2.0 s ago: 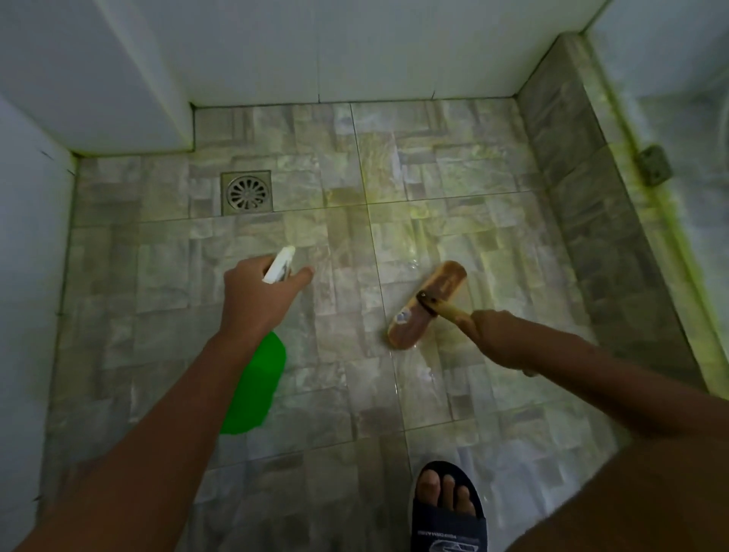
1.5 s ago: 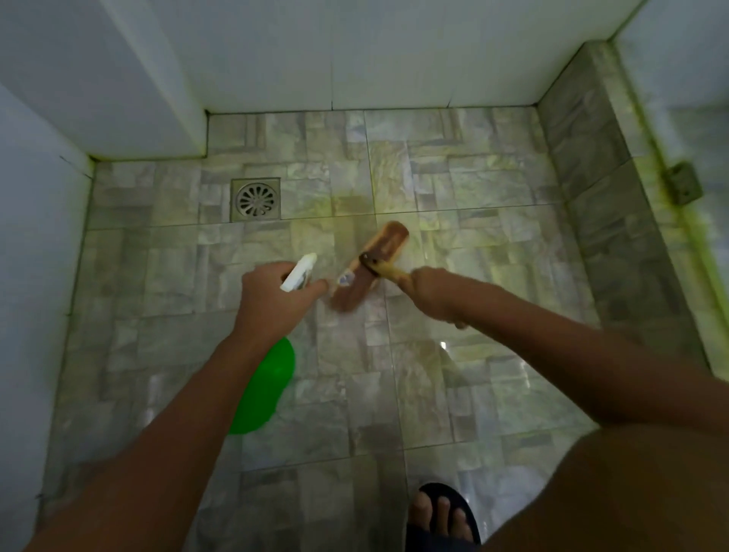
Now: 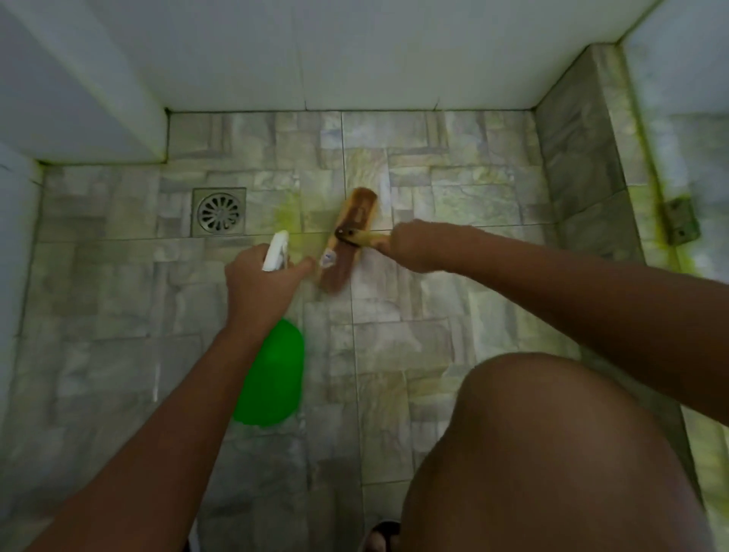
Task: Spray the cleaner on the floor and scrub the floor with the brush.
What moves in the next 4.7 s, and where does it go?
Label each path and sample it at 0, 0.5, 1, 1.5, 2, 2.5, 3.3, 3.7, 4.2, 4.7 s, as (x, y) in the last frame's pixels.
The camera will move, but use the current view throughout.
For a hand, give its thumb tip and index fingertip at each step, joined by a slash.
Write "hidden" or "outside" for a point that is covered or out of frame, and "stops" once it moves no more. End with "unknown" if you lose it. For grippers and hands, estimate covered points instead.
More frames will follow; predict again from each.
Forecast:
green spray bottle: (273, 364) (270, 360) (276, 359) (365, 295) (385, 281) (386, 279) (319, 291) (289, 320) (228, 388) (214, 394)
wooden scrub brush: (353, 237) (470, 200) (409, 203) (505, 227) (511, 231) (512, 234) (388, 146) (470, 180) (339, 183) (377, 264)
left hand: (314, 256)/(283, 277) (311, 255)/(281, 274) (325, 254)/(290, 272) (433, 209)/(404, 222) (467, 194)/(433, 210) (461, 180)/(419, 190) (367, 192)/(333, 207) (333, 219)/(298, 234) (284, 281)/(238, 299) (272, 280)/(241, 308)
right hand: (384, 238)/(375, 231) (481, 203)/(503, 213) (420, 202)/(465, 220) (544, 245)/(534, 259) (522, 243)/(540, 287) (523, 246)/(542, 286) (399, 152)/(440, 173) (476, 181)/(525, 199) (340, 185)/(392, 213) (392, 274)/(422, 300)

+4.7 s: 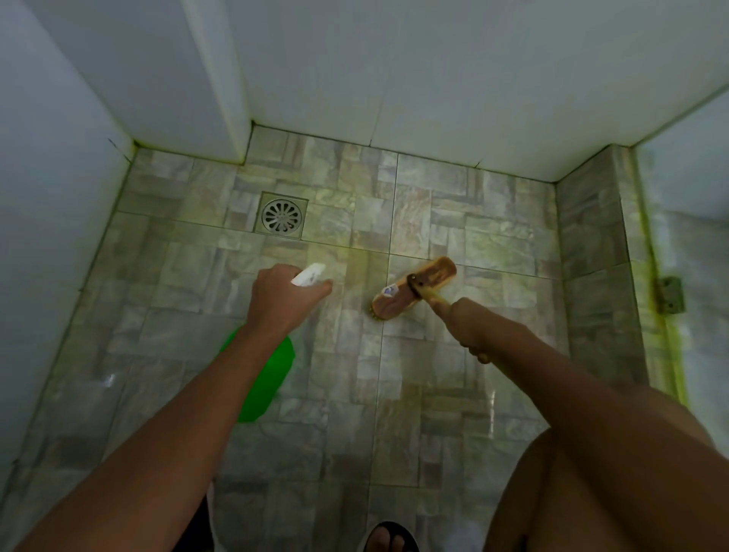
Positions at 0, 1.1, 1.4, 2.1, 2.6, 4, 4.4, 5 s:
green spray bottle: (268, 371) (245, 367) (234, 367) (240, 366) (186, 377) (55, 438) (50, 443) (51, 431)
wooden scrub brush: (418, 286) (342, 247) (321, 228) (345, 249) (310, 254) (174, 320) (101, 220) (153, 211)
left hand: (333, 282)/(304, 300) (281, 265)/(253, 285) (266, 262)/(234, 285) (267, 257)/(245, 283) (208, 289)/(174, 301) (73, 307)/(39, 359) (67, 312)/(28, 356) (93, 300)/(38, 340)
right hand: (432, 296)/(451, 323) (354, 252)/(382, 271) (327, 232)/(359, 258) (357, 256)/(383, 286) (322, 261)/(342, 283) (202, 320)/(234, 327) (120, 210)/(156, 218) (168, 209)/(202, 210)

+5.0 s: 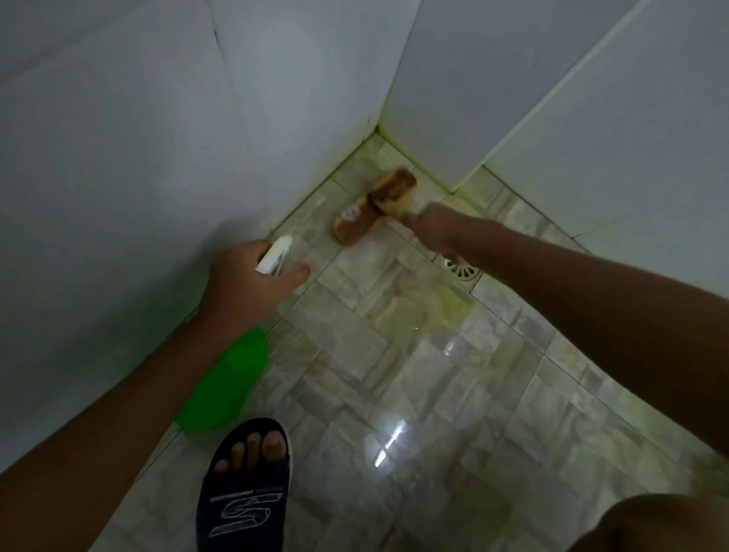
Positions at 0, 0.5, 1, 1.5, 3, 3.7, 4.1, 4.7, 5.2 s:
green spray bottle: (230, 373) (225, 375) (227, 378) (267, 368) (311, 345) (314, 325) (312, 317) (298, 307) (291, 312)
wooden scrub brush: (379, 204) (413, 254) (348, 291) (425, 366) (487, 418) (484, 330) (478, 319) stops
left hand: (314, 267)/(261, 280) (312, 269)/(264, 281) (323, 285)/(277, 290) (369, 300)/(328, 296) (415, 304)/(378, 295) (422, 269)/(375, 267) (413, 254)/(373, 254) (379, 213)/(344, 228) (370, 215)/(331, 230)
right hand: (399, 213)/(415, 223) (432, 264)/(455, 289) (369, 303)/(394, 324) (417, 396)/(396, 430) (479, 443)/(464, 479) (491, 349)/(478, 382) (483, 352)/(472, 373) (481, 350)/(467, 371) (479, 340)/(468, 370)

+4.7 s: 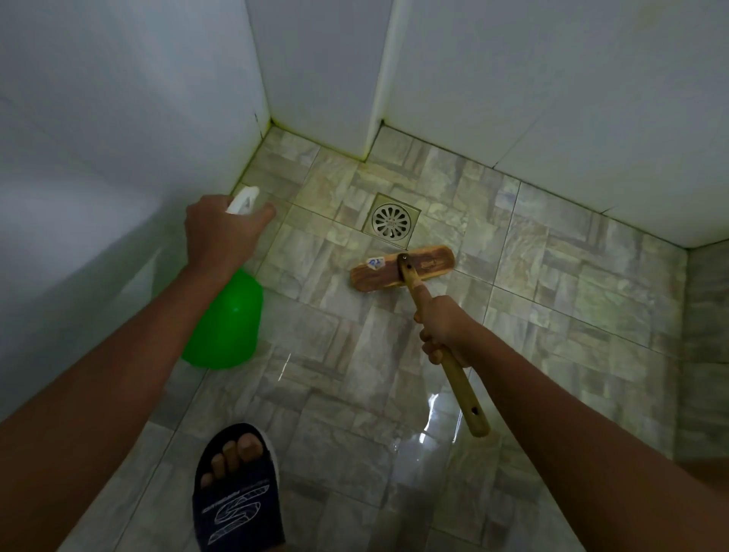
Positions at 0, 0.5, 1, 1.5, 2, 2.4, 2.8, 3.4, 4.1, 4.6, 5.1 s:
green spray bottle: (227, 312) (219, 318) (194, 336) (186, 342) (182, 340) (184, 344) (183, 343) (185, 343) (221, 336) (254, 305) (266, 301)
wooden scrub brush: (407, 269) (405, 266) (284, 171) (275, 164) (267, 163) (268, 178) (315, 227) (294, 258) (373, 311) (400, 266) (422, 242)
left hand: (274, 201)/(250, 225) (265, 205)/(233, 231) (214, 223)/(183, 251) (213, 228)/(183, 253) (223, 230)/(189, 250) (222, 236)/(194, 257) (225, 238)/(198, 254) (228, 233)/(202, 248) (302, 249)/(260, 258) (337, 228)/(297, 234) (350, 233)/(318, 235)
right hand: (420, 298)/(413, 322) (415, 290)/(413, 321) (307, 184)/(325, 199) (296, 171)/(308, 169) (292, 165)/(278, 156) (298, 187)/(281, 173) (331, 228)/(343, 230) (312, 265)/(334, 278) (371, 342)/(370, 367) (405, 292)/(403, 304) (427, 259)/(421, 275)

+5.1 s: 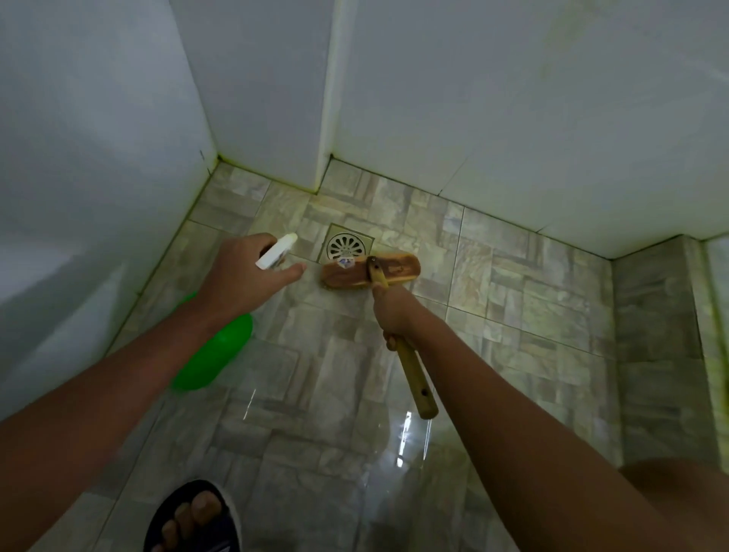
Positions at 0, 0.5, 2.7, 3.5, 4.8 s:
green spray bottle: (216, 344) (214, 325) (222, 308) (213, 328) (147, 375)
wooden scrub brush: (375, 271) (378, 275) (365, 193) (395, 313) (311, 320)
left hand: (303, 267)/(269, 272) (294, 242)/(260, 249) (271, 208)/(260, 212) (290, 242)/(271, 246) (200, 257)/(170, 281)
right hand: (381, 287)/(376, 304) (379, 286)/(377, 315) (368, 224)/(366, 228) (404, 335)/(407, 356) (316, 336)/(329, 360)

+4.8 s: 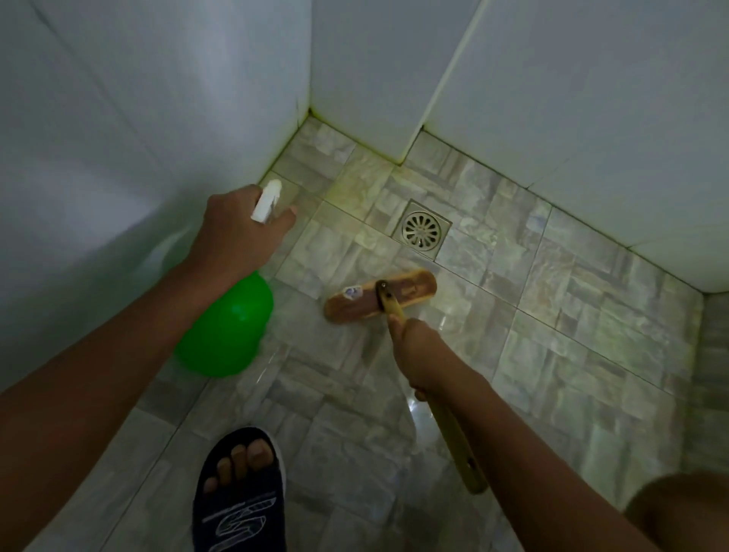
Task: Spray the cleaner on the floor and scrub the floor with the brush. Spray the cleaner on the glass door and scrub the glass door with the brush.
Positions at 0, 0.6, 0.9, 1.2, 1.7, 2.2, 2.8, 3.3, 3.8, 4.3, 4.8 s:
green spray bottle: (228, 319) (202, 347) (204, 350) (201, 347) (201, 345) (216, 347) (462, 288) hidden hidden hidden hidden
wooden scrub brush: (385, 296) (310, 152) (306, 161) (375, 206) (331, 241) (317, 233) (613, 289) hidden hidden hidden hidden
left hand: (292, 210)/(262, 230) (250, 222)/(214, 252) (261, 230)/(224, 248) (256, 228)/(216, 248) (258, 227)/(217, 243) (296, 223)/(260, 248) (591, 120)/(532, 167) unknown
right hand: (388, 313)/(396, 340) (331, 169)/(339, 189) (313, 162)/(332, 181) (394, 206)/(397, 223) (355, 244)/(370, 264) (337, 242)/(352, 258) (611, 306)/(592, 351) unknown

